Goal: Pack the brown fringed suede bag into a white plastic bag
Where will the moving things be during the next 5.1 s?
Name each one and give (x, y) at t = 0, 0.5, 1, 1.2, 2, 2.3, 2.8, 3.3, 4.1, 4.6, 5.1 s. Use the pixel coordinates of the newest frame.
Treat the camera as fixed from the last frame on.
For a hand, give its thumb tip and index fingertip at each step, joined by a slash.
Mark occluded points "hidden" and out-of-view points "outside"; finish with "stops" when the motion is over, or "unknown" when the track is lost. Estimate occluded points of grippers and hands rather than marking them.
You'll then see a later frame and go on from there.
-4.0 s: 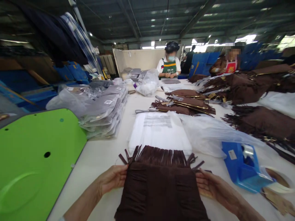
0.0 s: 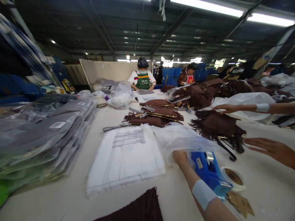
brown fringed suede bag: (136, 213) (136, 213) (136, 213) (136, 213) (136, 213) (136, 213) (136, 213) (136, 213) outside stops
small clear plastic pouch: hidden hidden hidden hidden (184, 176) (175, 201) outside outside outside stops

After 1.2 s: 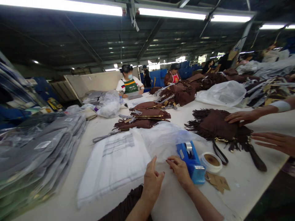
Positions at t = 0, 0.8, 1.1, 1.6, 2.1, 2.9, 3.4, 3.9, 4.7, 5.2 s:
brown fringed suede bag: (127, 210) (127, 210) (127, 210) (127, 210) (127, 210) outside outside stops
small clear plastic pouch: hidden (165, 168) (152, 190) outside outside outside outside outside outside outside
left hand: (161, 173)/(156, 159) (161, 167)/(158, 175) (134, 184)/(131, 195) outside outside outside outside outside outside outside
right hand: (166, 159)/(167, 161) (172, 159)/(172, 162) (167, 186)/(167, 183) outside outside outside/(107, 220) stops

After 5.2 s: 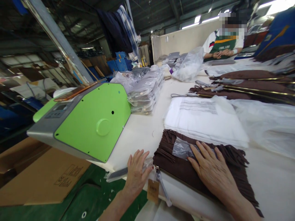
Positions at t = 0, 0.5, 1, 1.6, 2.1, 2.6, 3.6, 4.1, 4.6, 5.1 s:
small clear plastic pouch: (185, 149) (186, 149) (186, 149) (184, 149) (188, 151) (189, 150) (186, 150) (189, 152) (197, 154) (202, 157)
left hand: (149, 166)/(149, 154) (151, 168)/(153, 159) (151, 187)/(151, 185) (159, 166)/(155, 164) (173, 150)/(172, 148) (175, 156)/(172, 150) (128, 161)/(135, 172) (181, 152)/(180, 152) (185, 170)/(186, 153) (176, 124)/(178, 123)
right hand: (193, 158)/(191, 147) (193, 159)/(191, 147) (192, 158)/(192, 147) (192, 159)/(192, 146) (193, 158)/(193, 144) (195, 159)/(186, 148) (194, 159)/(186, 147) (193, 160)/(188, 148) (204, 168)/(197, 154) (223, 132)/(218, 131)

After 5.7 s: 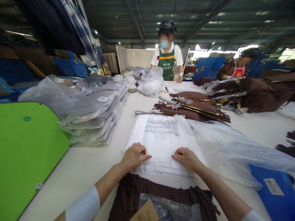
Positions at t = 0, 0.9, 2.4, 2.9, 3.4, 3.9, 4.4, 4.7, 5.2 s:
left hand: (149, 157)/(144, 157) (151, 153)/(150, 156) (147, 165)/(145, 168) (152, 158)/(143, 161) (121, 152)/(127, 155) (122, 150)/(119, 152) (127, 163)/(125, 157) (125, 171)/(127, 166) (122, 173)/(124, 170)
right hand: (173, 155)/(175, 159) (168, 164)/(169, 155) (167, 168)/(168, 172) (168, 164)/(169, 167) (198, 165)/(195, 168) (208, 168)/(208, 165) (203, 176)/(208, 183) (204, 183)/(200, 183) (208, 186)/(205, 194)

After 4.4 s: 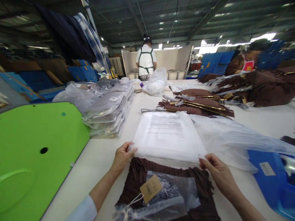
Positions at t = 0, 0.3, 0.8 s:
left hand: (136, 148)/(134, 144) (135, 154)/(137, 152) (133, 156)/(134, 155)
right hand: (201, 158)/(205, 164) (202, 165)/(200, 167) (205, 166)/(204, 175)

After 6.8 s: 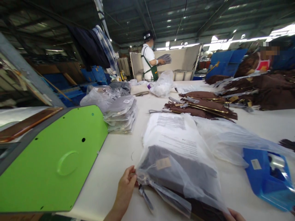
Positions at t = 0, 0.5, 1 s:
left hand: (136, 173)/(135, 166) (141, 188)/(137, 164) (145, 181)/(144, 171)

